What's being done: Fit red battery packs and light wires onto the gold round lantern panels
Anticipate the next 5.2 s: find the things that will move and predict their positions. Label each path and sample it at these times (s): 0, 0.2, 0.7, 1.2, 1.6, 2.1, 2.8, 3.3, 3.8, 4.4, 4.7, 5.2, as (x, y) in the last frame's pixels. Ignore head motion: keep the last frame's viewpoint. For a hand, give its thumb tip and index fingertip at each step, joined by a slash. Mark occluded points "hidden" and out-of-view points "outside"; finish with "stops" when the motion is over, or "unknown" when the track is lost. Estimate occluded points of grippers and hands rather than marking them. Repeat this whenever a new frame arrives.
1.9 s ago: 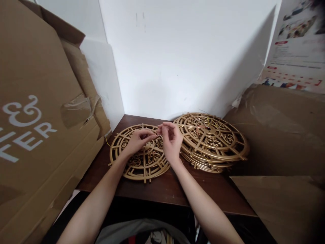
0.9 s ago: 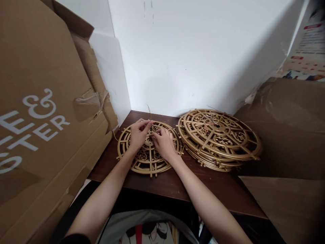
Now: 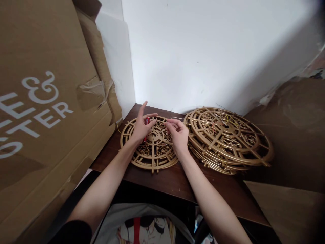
red battery pack: (147, 124) (148, 126) (148, 131) (150, 124) (150, 124) (151, 124) (151, 123) (149, 122) (151, 123) (153, 122) (153, 125) (153, 126)
thin light wire: (169, 120) (172, 119) (162, 124) (161, 123) (161, 124) (164, 123) stops
left hand: (158, 120)/(151, 103) (160, 120)/(159, 111) (164, 123)/(164, 123) (162, 122)/(161, 121) (162, 123)/(163, 120) (162, 124)/(162, 117) (162, 123)/(162, 118) (162, 123)/(162, 118) (163, 123)/(163, 118) (161, 122)/(158, 117) (165, 125)/(160, 124) (165, 125)/(161, 123)
right hand: (167, 123)/(168, 121) (172, 120)/(174, 116) (161, 126)/(161, 127) (161, 127)/(160, 127) (161, 126)/(160, 127) (165, 124)/(164, 124) (163, 125)/(163, 125) (165, 124)/(165, 126) (164, 125)/(163, 127) (168, 122)/(167, 124) (166, 123)/(166, 125) (165, 124)/(165, 125)

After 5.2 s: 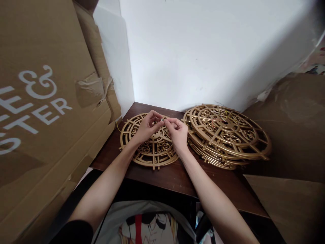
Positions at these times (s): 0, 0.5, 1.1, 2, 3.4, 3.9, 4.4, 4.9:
red battery pack: (153, 123) (154, 123) (150, 131) (150, 129) (145, 128) (141, 125) stops
thin light wire: (164, 120) (165, 121) (164, 117) (156, 130) (152, 129) (166, 118) (162, 122) (144, 137)
left hand: (165, 122)/(161, 120) (165, 123)/(163, 122) (159, 116)/(157, 117) (155, 115)/(153, 115) (148, 112)/(146, 113) (144, 111)/(141, 114) stops
right hand: (165, 120)/(165, 122) (165, 121)/(164, 123) (169, 118)/(166, 116) (157, 132)/(158, 122) (153, 131)/(153, 128) (166, 120)/(165, 119) (163, 122)/(161, 122) (146, 138)/(146, 142)

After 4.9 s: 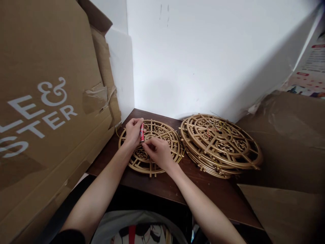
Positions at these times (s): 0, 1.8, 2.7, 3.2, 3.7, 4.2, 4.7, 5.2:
thin light wire: (143, 144) (150, 122) (164, 128) (152, 136) (144, 146) stops
right hand: (145, 145)/(144, 149) (173, 138)/(160, 137) (167, 129)/(163, 128) (155, 138)/(150, 137) (145, 147)/(145, 153) (145, 147)/(145, 150) (146, 146)/(147, 151) (147, 146)/(147, 152)

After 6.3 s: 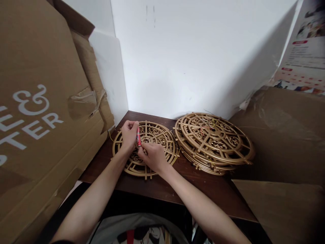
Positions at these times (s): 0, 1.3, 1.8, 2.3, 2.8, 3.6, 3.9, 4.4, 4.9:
thin light wire: (140, 147) (140, 147) (140, 147) (140, 148) (151, 135) (140, 144) stops
right hand: (140, 148)/(143, 154) (140, 148)/(144, 156) (141, 148)/(144, 157) (142, 149)/(144, 156) (153, 136)/(149, 138) (140, 145)/(138, 149) (138, 148)/(138, 154) (140, 148)/(141, 154) (139, 147)/(139, 152)

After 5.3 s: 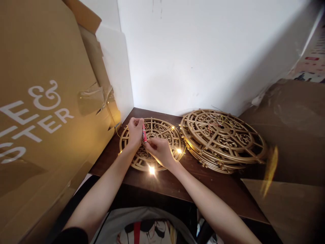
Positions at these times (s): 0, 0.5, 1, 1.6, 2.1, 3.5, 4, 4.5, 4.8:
red battery pack: (144, 133) (142, 130) (144, 130) (147, 126) (146, 125) (149, 126) (137, 123) (145, 126) (146, 127)
thin light wire: (146, 142) (148, 136) (162, 126) (157, 131) (156, 132) (157, 129) (166, 121) (159, 126) (159, 127)
left hand: (143, 119)/(140, 122) (145, 117)/(142, 121) (149, 115)/(148, 117) (150, 128)/(151, 124) (149, 128)/(151, 125) (153, 128)/(154, 119) (144, 120)/(144, 116) (159, 125)/(158, 127) (160, 127)/(159, 128)
right hand: (146, 143)/(149, 151) (150, 138)/(148, 140) (164, 126)/(159, 128) (162, 131)/(161, 116) (158, 135)/(153, 134) (157, 130)/(157, 132) (166, 123)/(166, 125) (159, 129)/(158, 130) (158, 130)/(157, 130)

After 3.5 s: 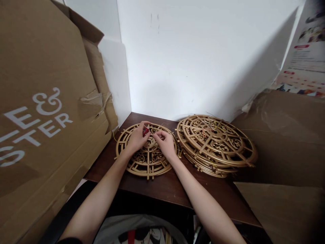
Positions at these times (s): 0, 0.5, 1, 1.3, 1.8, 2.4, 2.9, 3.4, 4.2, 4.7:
red battery pack: (146, 131) (134, 128) (142, 132) (143, 132) (145, 132) (144, 132) (145, 133) (145, 133) (142, 131) (142, 131)
thin light wire: (154, 134) (162, 127) (156, 131) (156, 133) (155, 133) (157, 131) (157, 132) (157, 133) (157, 133) (155, 131)
left hand: (150, 133)/(151, 125) (141, 125)/(141, 121) (156, 131)/(154, 133) (156, 132)/(156, 133) (156, 131)/(155, 134) (156, 132)/(155, 133) (157, 132)/(154, 135) (156, 134)/(153, 136) (153, 128)/(155, 127) (153, 129)/(154, 128)
right hand: (153, 135)/(153, 138) (163, 129)/(162, 130) (156, 135)/(155, 135) (154, 135)/(154, 135) (155, 134)/(154, 135) (157, 133)/(157, 133) (158, 133)/(158, 133) (159, 132)/(159, 133) (157, 133)/(157, 135) (157, 134)/(157, 133)

